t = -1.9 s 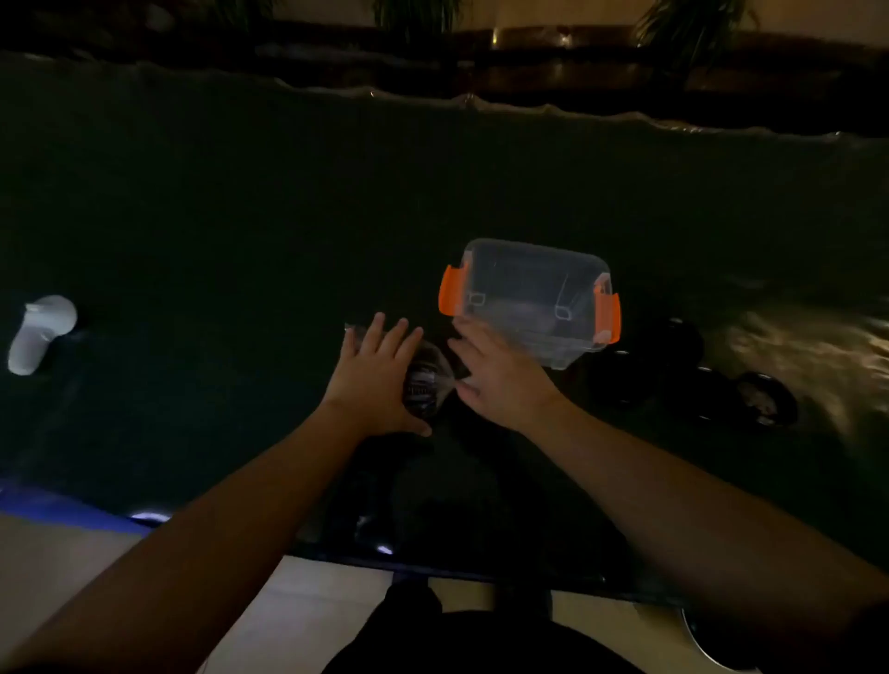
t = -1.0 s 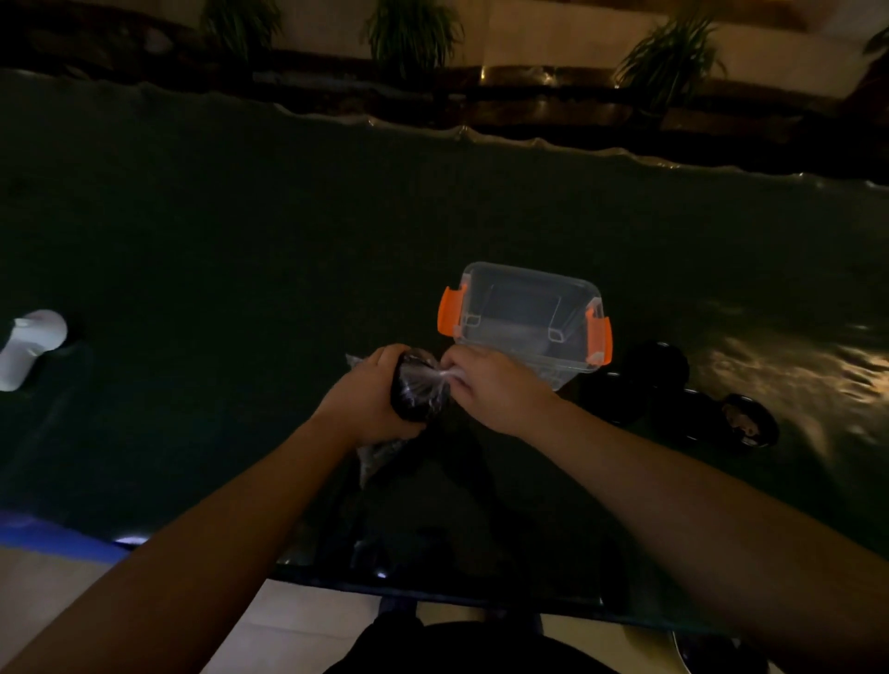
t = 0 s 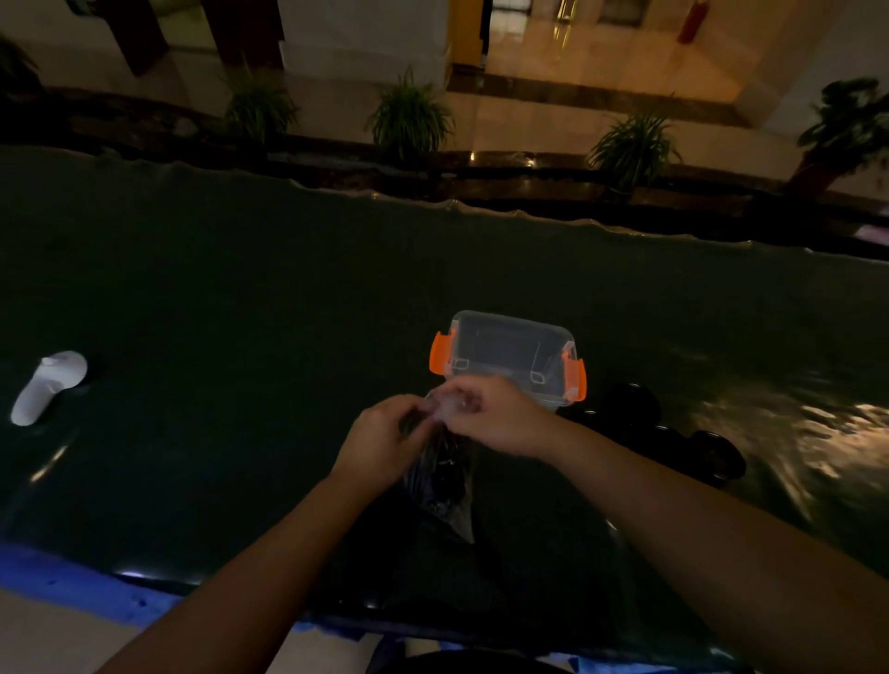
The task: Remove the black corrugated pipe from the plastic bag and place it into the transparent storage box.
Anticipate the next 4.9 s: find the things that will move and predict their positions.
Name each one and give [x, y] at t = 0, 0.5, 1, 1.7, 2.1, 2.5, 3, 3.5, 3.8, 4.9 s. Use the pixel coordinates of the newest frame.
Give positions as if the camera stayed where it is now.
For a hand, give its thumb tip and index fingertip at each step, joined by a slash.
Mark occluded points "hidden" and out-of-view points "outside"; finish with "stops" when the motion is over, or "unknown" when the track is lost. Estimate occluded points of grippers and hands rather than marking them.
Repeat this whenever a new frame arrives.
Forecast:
clear plastic bag: [442, 466] [445, 462] [431, 433] [441, 448] [489, 452] [515, 468] [499, 472] [491, 464] [478, 457] [477, 475]
black ribbed pipe section: [442, 456] [445, 451] [436, 429] [452, 437] [489, 460] [506, 477] [503, 489] [498, 474] [492, 451] [496, 469]
black ribbed pipe section: [440, 485] [442, 481] [425, 460] [432, 466] [456, 462] [465, 464] [454, 479] [453, 468] [446, 459] [456, 477]
left hand: [436, 425]/[442, 412] [429, 415]/[440, 410] [367, 387]/[376, 387] [429, 397]/[433, 379] [471, 506]/[471, 421] [487, 481]/[466, 416] [428, 459]/[433, 465] [422, 444]/[410, 444] [421, 444]/[420, 459] [432, 482]/[426, 481]
right hand: [446, 421]/[429, 401] [447, 412]/[449, 410] [485, 409]/[500, 406] [476, 398]/[472, 400] [550, 437]/[547, 435] [596, 475]/[593, 469] [591, 489]/[596, 469] [595, 489]/[590, 473] [576, 479]/[583, 465] [504, 470]/[525, 441]

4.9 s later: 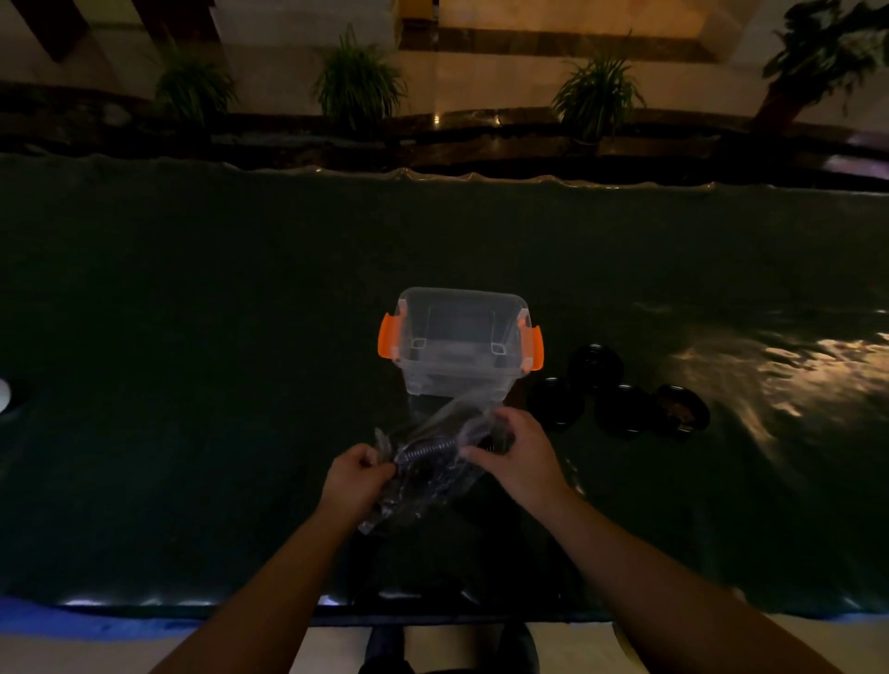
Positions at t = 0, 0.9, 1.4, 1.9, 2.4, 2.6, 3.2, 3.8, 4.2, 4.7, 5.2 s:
clear plastic bag: [432, 460] [433, 461] [436, 457] [429, 461] [441, 447] [440, 447] [440, 442] [436, 442] [434, 440] [432, 437] [392, 450]
black ribbed pipe section: [451, 452] [453, 448] [461, 439] [460, 437] [467, 434] [469, 433] [468, 429] [463, 427] [461, 426] [480, 430] [468, 329]
black ribbed pipe section: [410, 466] [412, 458] [414, 454] [415, 456] [413, 442] [411, 441] [410, 438] [409, 433] [408, 431] [403, 431] [366, 438]
left hand: [389, 472]/[381, 472] [404, 464]/[394, 446] [402, 459]/[395, 444] [403, 455]/[396, 442] [438, 440]/[391, 428] [428, 440]/[384, 430] [435, 436]/[387, 430] [439, 440]/[390, 430] [433, 442]/[388, 418] [417, 447]/[391, 413] [377, 448]/[352, 407]
right hand: [458, 453]/[476, 421] [464, 428]/[478, 416] [471, 424]/[462, 420] [440, 454]/[457, 421] [448, 453]/[458, 427] [451, 446]/[462, 422] [440, 448]/[475, 409] [429, 438]/[467, 406] [431, 440]/[476, 398] [461, 460]/[494, 395] [453, 367]/[496, 295]

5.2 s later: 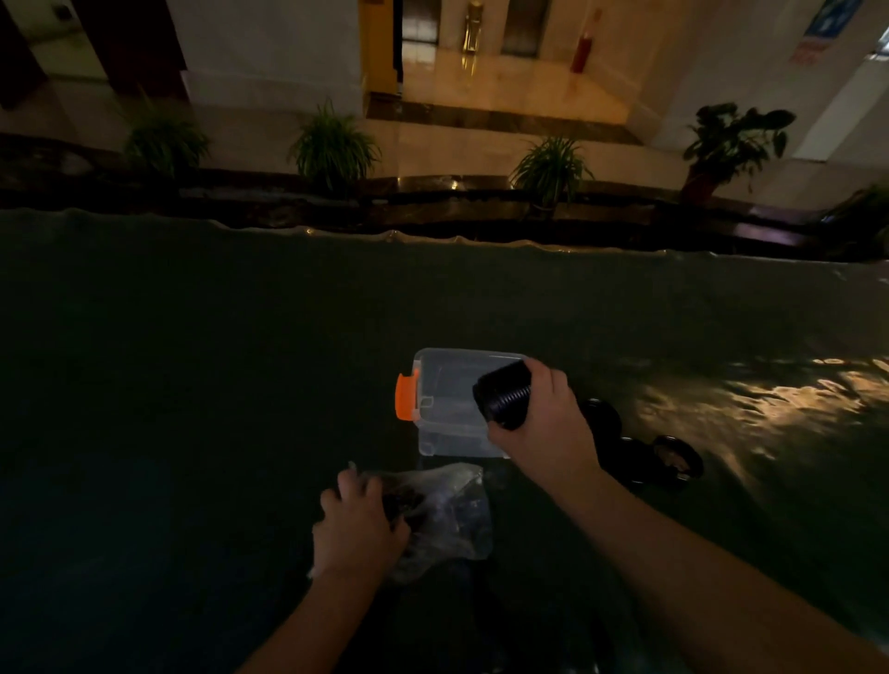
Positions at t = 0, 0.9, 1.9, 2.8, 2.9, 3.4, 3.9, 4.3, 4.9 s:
clear plastic bag: [424, 518] [430, 514] [425, 513] [409, 521] [405, 520] [410, 515] [413, 518] [416, 521] [408, 529]
black ribbed pipe section: [506, 393] [442, 398] stops
black ribbed pipe section: [396, 507] [396, 507] [393, 505] [384, 519] [387, 517] [408, 517] [418, 525] stops
left hand: [409, 517]/[378, 473] [412, 523]/[370, 477] [410, 524]/[365, 470] [380, 541]/[353, 496] [379, 545]/[359, 497] [395, 556]/[388, 515] [406, 557]/[395, 507] [411, 546]/[397, 506] [398, 567]/[391, 527]
right hand: [487, 430]/[526, 360] [421, 405]/[465, 363] [433, 422]/[464, 377] [457, 529]/[446, 542] [435, 521]/[428, 522] [436, 485]/[417, 499] [397, 512]/[425, 481] [421, 493]/[408, 499] [391, 528]/[431, 486]

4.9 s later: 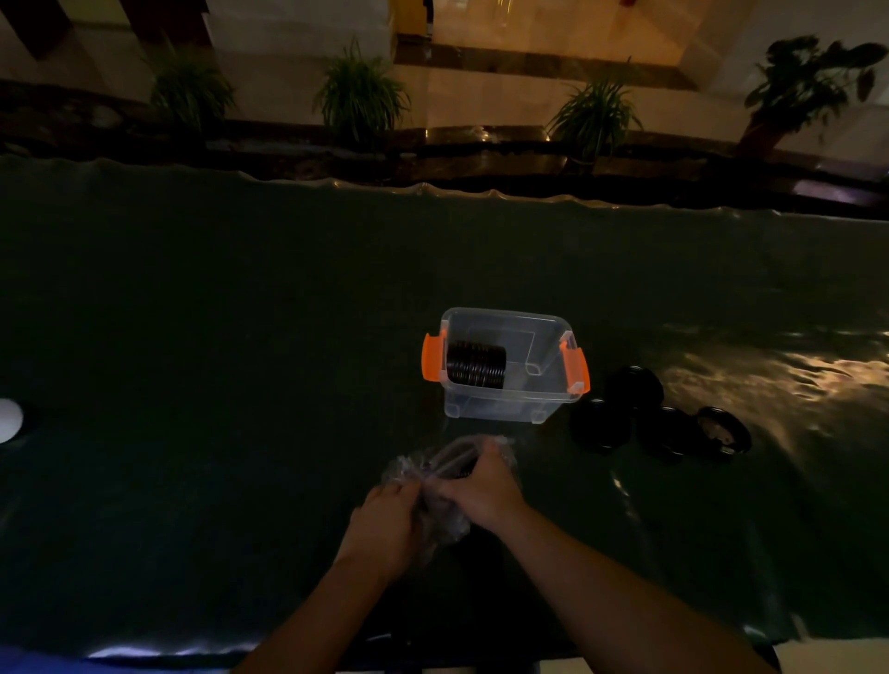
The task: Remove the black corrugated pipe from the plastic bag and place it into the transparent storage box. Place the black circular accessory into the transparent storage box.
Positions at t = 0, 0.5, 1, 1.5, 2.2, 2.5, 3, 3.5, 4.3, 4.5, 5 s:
clear plastic bag: [439, 489] [431, 502] [417, 491] [397, 478] [429, 459] stops
black ribbed pipe section: [453, 481] [452, 476] [471, 465] [557, 326] [518, 362] [512, 369] [500, 369] [508, 373] stops
black round dish: [722, 432] [722, 432] [722, 432] [722, 432] [722, 432] [722, 432] [722, 432] [722, 432] [722, 432] [721, 430] [705, 407]
left hand: [429, 525]/[421, 486] [427, 522]/[408, 449] [382, 505]/[383, 454] [381, 487]/[350, 427] [426, 467]/[390, 416] [437, 458]/[401, 410] [433, 443]/[403, 385] [472, 427]/[452, 370] [650, 459]/[634, 394] [652, 452]/[635, 390] [639, 432]/[618, 385]
right hand: [422, 487]/[461, 448] [407, 487]/[455, 445] [445, 495]/[478, 431] [528, 356]/[575, 301] [497, 364]/[537, 340] [494, 372]/[506, 364] [483, 379]/[516, 337] [541, 375]/[573, 310] [714, 461]/[721, 387] [713, 458]/[710, 391] [695, 436]/[697, 379]

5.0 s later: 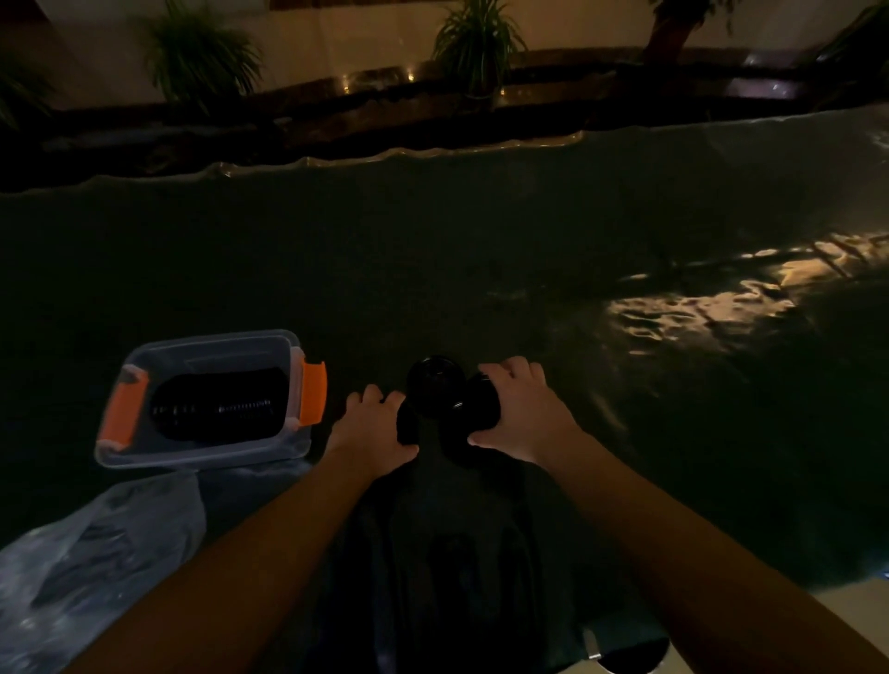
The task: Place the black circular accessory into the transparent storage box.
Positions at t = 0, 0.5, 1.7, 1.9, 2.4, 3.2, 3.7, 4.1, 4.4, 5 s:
black round dish: [396, 421] [426, 378] [405, 407] [392, 410] [428, 395] [409, 380] [301, 347] [259, 374] [260, 384] [267, 398]
black round dish: [436, 384] [436, 384] [406, 412] [393, 415] [426, 400] [403, 384] [289, 352] [244, 376] [246, 386] [252, 401]
black round dish: [469, 431] [463, 433] [434, 383] [424, 385] [430, 388] [409, 378] [295, 345] [252, 372] [253, 383] [260, 397]
black round dish: [485, 403] [465, 424] [436, 374] [425, 377] [429, 379] [408, 375] [286, 342] [242, 371] [246, 381] [251, 396]
left hand: [416, 445]/[400, 389] [435, 409]/[431, 346] [419, 447]/[394, 360] [405, 448]/[383, 366] [414, 377]/[407, 367] [392, 361]/[404, 362] [265, 390]/[267, 349] [261, 404]/[269, 378] [253, 407]/[251, 391] [254, 418]/[270, 368]
right hand: [468, 443]/[480, 368] [443, 469]/[469, 388] [423, 411]/[447, 344] [415, 415]/[434, 350] [421, 427]/[431, 363] [387, 395]/[399, 377] [262, 370]/[287, 341] [221, 396]/[256, 341] [231, 390]/[266, 349] [225, 419]/[242, 406]

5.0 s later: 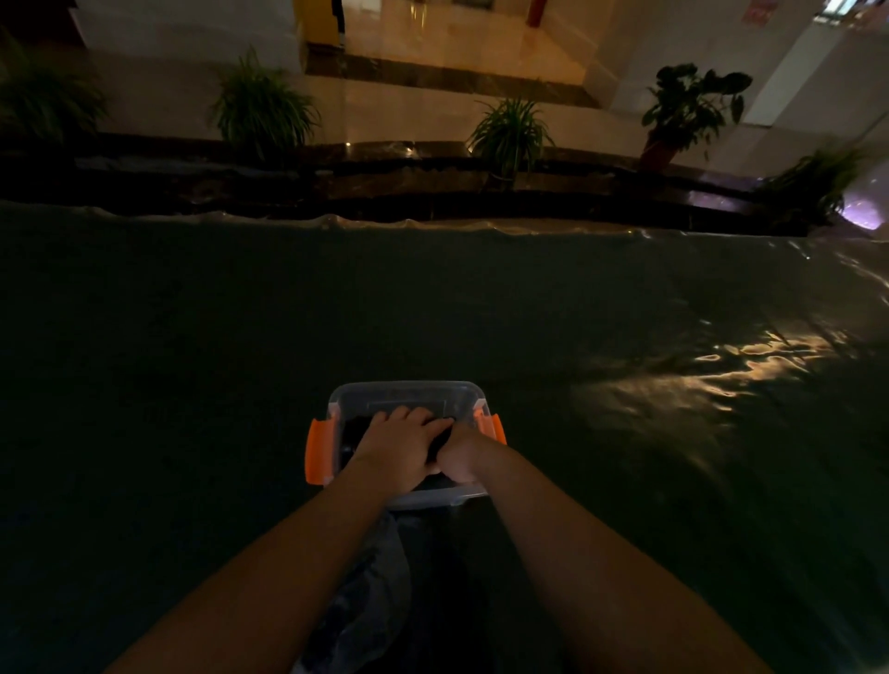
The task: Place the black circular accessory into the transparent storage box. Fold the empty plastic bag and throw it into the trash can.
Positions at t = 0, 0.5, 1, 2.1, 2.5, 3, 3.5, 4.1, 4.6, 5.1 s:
clear plastic bag: [361, 600] [361, 600] [361, 600] outside [385, 648] [385, 652] [402, 656] outside hidden hidden
left hand: [442, 463]/[449, 416] [440, 461]/[437, 397] [325, 524]/[292, 430] [322, 651]/[303, 598] outside/[350, 583] [338, 646]/[297, 574] [380, 566]/[374, 557] [378, 602]/[426, 572] unknown
right hand: [426, 463]/[427, 451] [456, 458]/[461, 389] [422, 515]/[437, 414] [461, 592]/[455, 558] [363, 663]/[372, 568] [446, 585]/[462, 524] [501, 600]/[513, 544] [588, 570]/[510, 550] [700, 630]/[772, 556] unknown

